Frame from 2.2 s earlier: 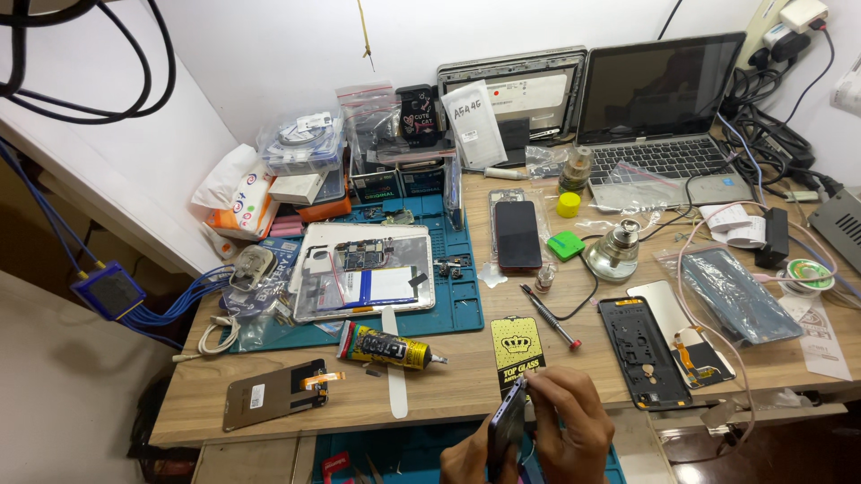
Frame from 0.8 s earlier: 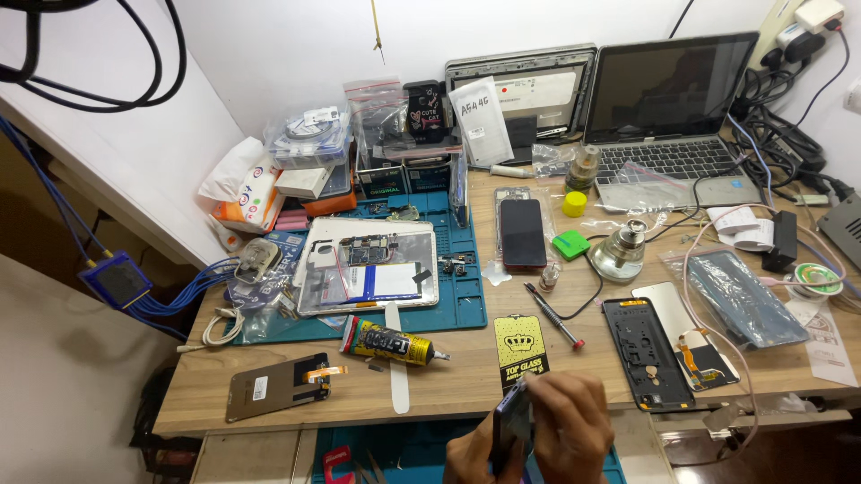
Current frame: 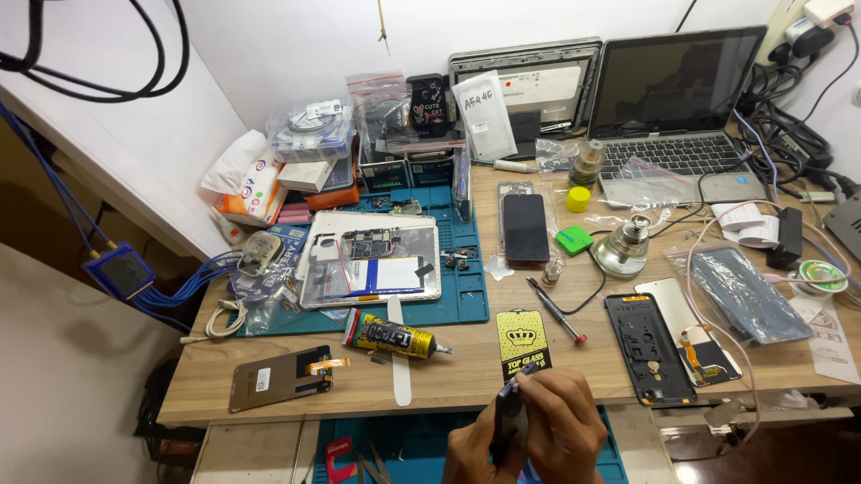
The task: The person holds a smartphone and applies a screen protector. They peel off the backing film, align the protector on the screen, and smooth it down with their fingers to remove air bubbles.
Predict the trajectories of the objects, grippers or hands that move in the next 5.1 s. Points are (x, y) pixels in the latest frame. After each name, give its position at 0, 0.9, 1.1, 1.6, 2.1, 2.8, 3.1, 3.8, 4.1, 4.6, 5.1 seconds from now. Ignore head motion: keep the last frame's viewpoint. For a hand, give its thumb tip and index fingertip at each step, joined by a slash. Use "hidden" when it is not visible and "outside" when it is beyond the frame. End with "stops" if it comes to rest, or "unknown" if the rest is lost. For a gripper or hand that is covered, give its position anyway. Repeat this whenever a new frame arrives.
black smartphone with printed screen film: (509, 422) (514, 421) (508, 424) (510, 420) (515, 429) (499, 461) (507, 466) (510, 476) (492, 436) (488, 370) (481, 370)
small white cleaning wipe: (514, 382) (532, 377) (543, 382) (568, 394) (589, 403) (556, 419) (546, 411) (545, 449) (549, 435) (556, 415) (539, 407)
left hand: (528, 429)/(508, 386) (526, 437)/(508, 398) (526, 437)/(509, 393) (524, 435)/(516, 401) (520, 449)/(520, 399) (484, 474)/(523, 435) (490, 475)/(530, 441) outside/(534, 454) (488, 440)/(510, 396) (480, 359)/(465, 334) (472, 358)/(448, 337)
right hand: (530, 386)/(518, 379) (546, 396)/(534, 379) (514, 415)/(513, 394) (517, 421)/(511, 400) (596, 385)/(586, 368) (560, 426)/(555, 409) (548, 413)/(536, 382) (563, 462)/(548, 457) outside/(602, 483) (563, 408)/(557, 398) (548, 415)/(544, 406)

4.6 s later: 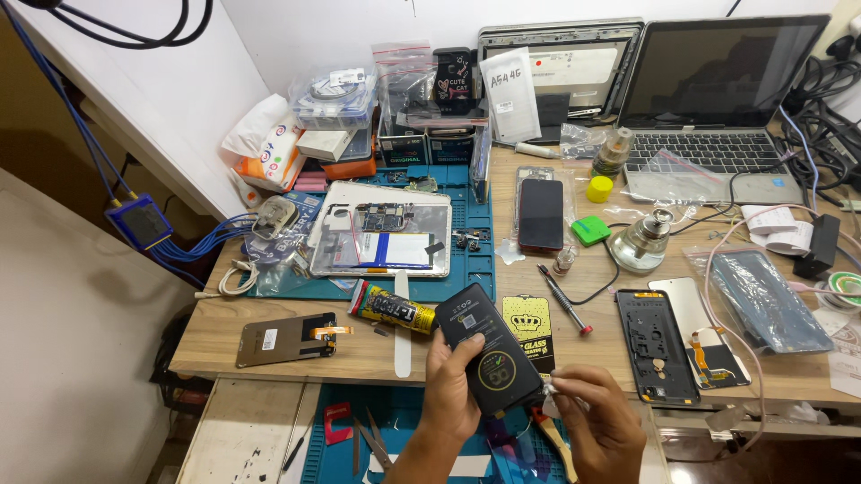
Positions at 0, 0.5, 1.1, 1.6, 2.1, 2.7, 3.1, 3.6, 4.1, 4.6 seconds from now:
black smartphone with printed screen film: (488, 350) (481, 348) (487, 356) (489, 348) (480, 360) (484, 365) (470, 349) (477, 358) (506, 420) (510, 401)
small white cleaning wipe: (552, 398) (534, 389) (537, 400) (556, 390) (565, 405) (558, 415) (541, 424) hidden hidden hidden
left hand: (481, 337)/(469, 312) (473, 336)/(452, 314) (478, 344)/(460, 323) (477, 337)/(468, 319) (473, 348)/(459, 313) (478, 351)/(467, 318) (462, 344)/(429, 318) (471, 366)/(430, 342) (533, 402)/(539, 366) (517, 352)/(531, 341)
right hand: (559, 392)/(554, 381) (543, 397)/(539, 388) (539, 407)/(540, 399) (565, 390)/(554, 368) (582, 392)/(569, 381) (566, 407)/(561, 401) (538, 393)/(520, 377) (521, 389)/(512, 375) (545, 395)/(550, 400) (551, 392)/(534, 367)

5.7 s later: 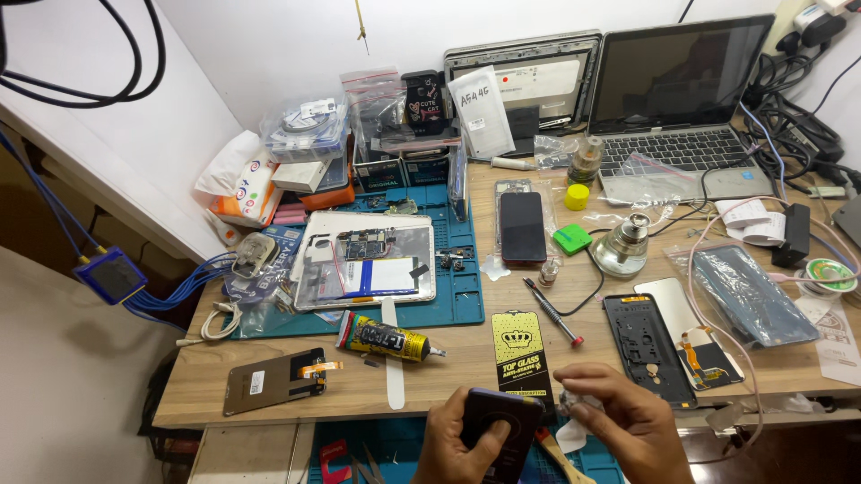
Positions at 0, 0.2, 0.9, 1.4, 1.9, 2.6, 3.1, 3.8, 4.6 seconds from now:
small white cleaning wipe: (572, 418) (569, 414) (551, 404) (539, 396) (538, 392) (549, 410) (550, 432) (583, 418) (546, 446)
left hand: (511, 422)/(507, 408) (512, 425)/(504, 413) (510, 419)/(503, 411) (502, 411)/(505, 397) (499, 407)/(502, 392) (518, 429)/(528, 398) (510, 417)/(525, 394) (513, 426)/(527, 402) (507, 428)/(517, 400)
right hand: (575, 409)/(564, 389) (573, 402)/(554, 386) (551, 414)/(532, 398) (535, 408)/(519, 390) (547, 402)/(519, 388) (572, 416)/(551, 420) (583, 430)/(551, 443) (601, 418)/(584, 419) (568, 456)/(551, 450)

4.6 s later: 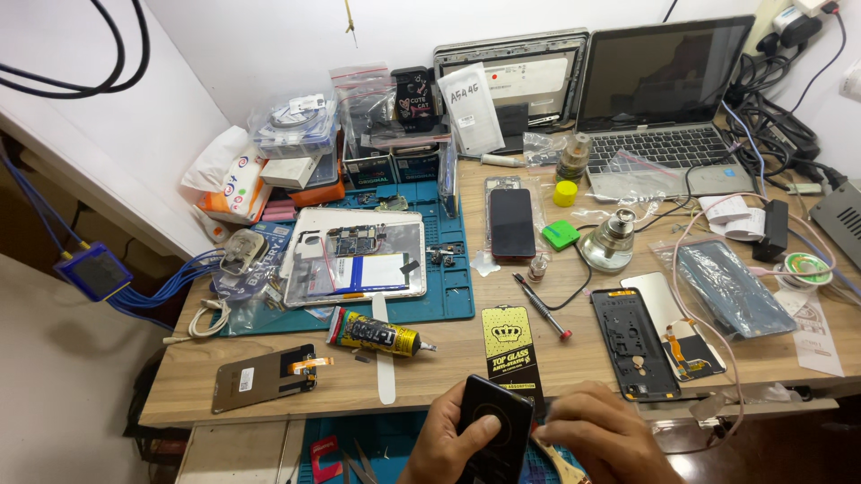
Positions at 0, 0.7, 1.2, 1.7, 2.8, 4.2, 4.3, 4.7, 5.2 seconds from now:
black smartphone with printed screen film: (492, 432) (506, 425) (504, 436) (473, 417) (467, 411) (449, 401) (462, 412) (493, 425) (445, 401)
small white cleaning wipe: (537, 433) (514, 400) (492, 404) (553, 391) (513, 397) hidden hidden hidden hidden
left hand: (498, 417)/(508, 390) (523, 431)/(511, 416) (526, 437)/(520, 417) (464, 368)/(478, 351) (459, 364)/(473, 360) (424, 365)/(423, 343) (444, 373)/(444, 357) (497, 400)/(497, 373) (435, 362)/(434, 344)
right hand: (558, 441)/(541, 436) (521, 415)/(521, 405) (515, 439)/(494, 408) (556, 382)/(543, 364) (519, 400)/(511, 383) (495, 426)/(514, 449) (502, 403)/(512, 429) (521, 381)/(515, 360) (524, 439)/(499, 431)

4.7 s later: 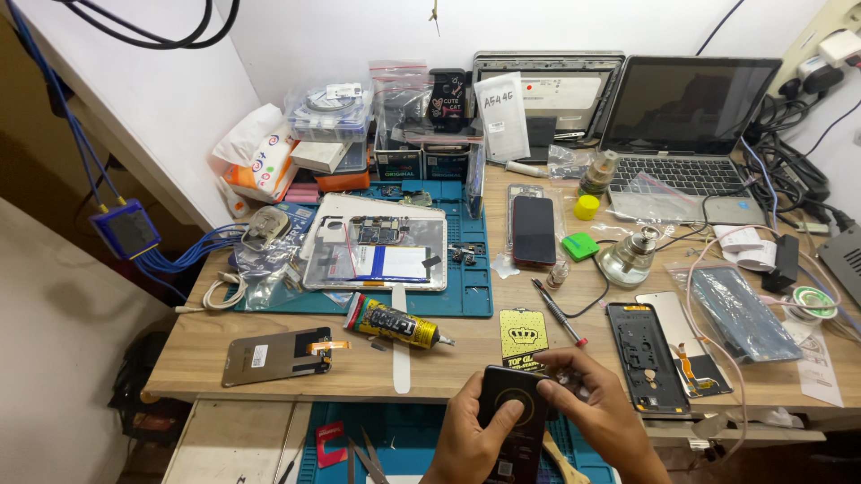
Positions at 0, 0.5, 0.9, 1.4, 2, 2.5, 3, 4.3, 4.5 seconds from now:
black smartphone with printed screen film: (511, 423) (465, 396) (479, 412) (495, 416) (489, 410) (494, 407) (494, 409) (550, 383) (548, 386)
left hand: (522, 398)/(519, 373) (458, 356)/(455, 340) (483, 373)/(486, 358) (499, 380)/(501, 366) (491, 384)/(497, 360) (500, 389)/(499, 371) (496, 384)/(495, 365) (529, 397)/(530, 381) (527, 401)/(535, 384)
right hand: (541, 384)/(534, 363) (536, 442)/(511, 432) (532, 378)/(523, 354) (517, 362)/(521, 362) (509, 395)/(510, 394) (524, 389)/(525, 384) (532, 383)/(539, 341) (555, 383)/(558, 366) (552, 395)/(557, 372)

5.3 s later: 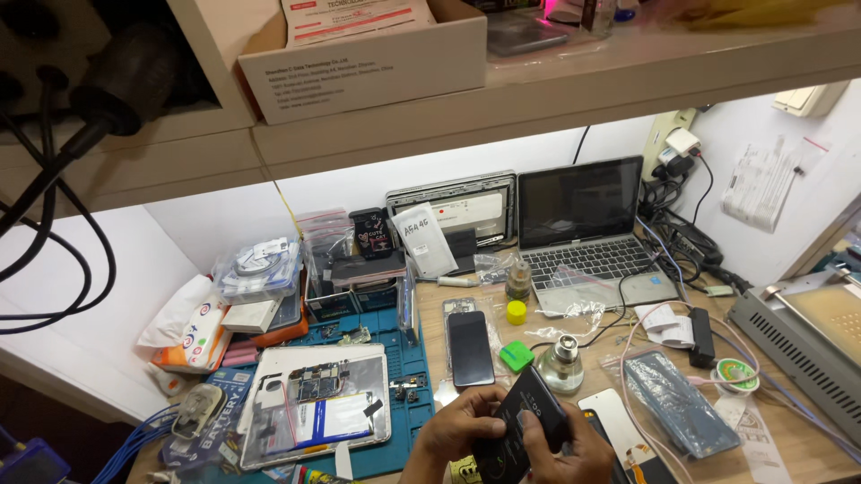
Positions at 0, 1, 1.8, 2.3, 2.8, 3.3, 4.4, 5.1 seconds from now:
black smartphone with printed screen film: (519, 429) (511, 403) (512, 410) (517, 417) (519, 418) (514, 429) (484, 432) (494, 453)
left hand: (503, 426)/(511, 411) (498, 404)/(503, 396) (497, 415)/(506, 401) (500, 423)/(507, 410) (501, 425)/(509, 412) (497, 430)/(507, 417) (477, 420)/(475, 409) (494, 453)/(494, 447)
right hand: (529, 414)/(544, 403) (525, 378)/(532, 381) (520, 390)/(525, 382) (529, 400)/(531, 397) (530, 401)/(534, 398) (548, 409)/(543, 413) (517, 481)/(518, 459) outside/(514, 474)

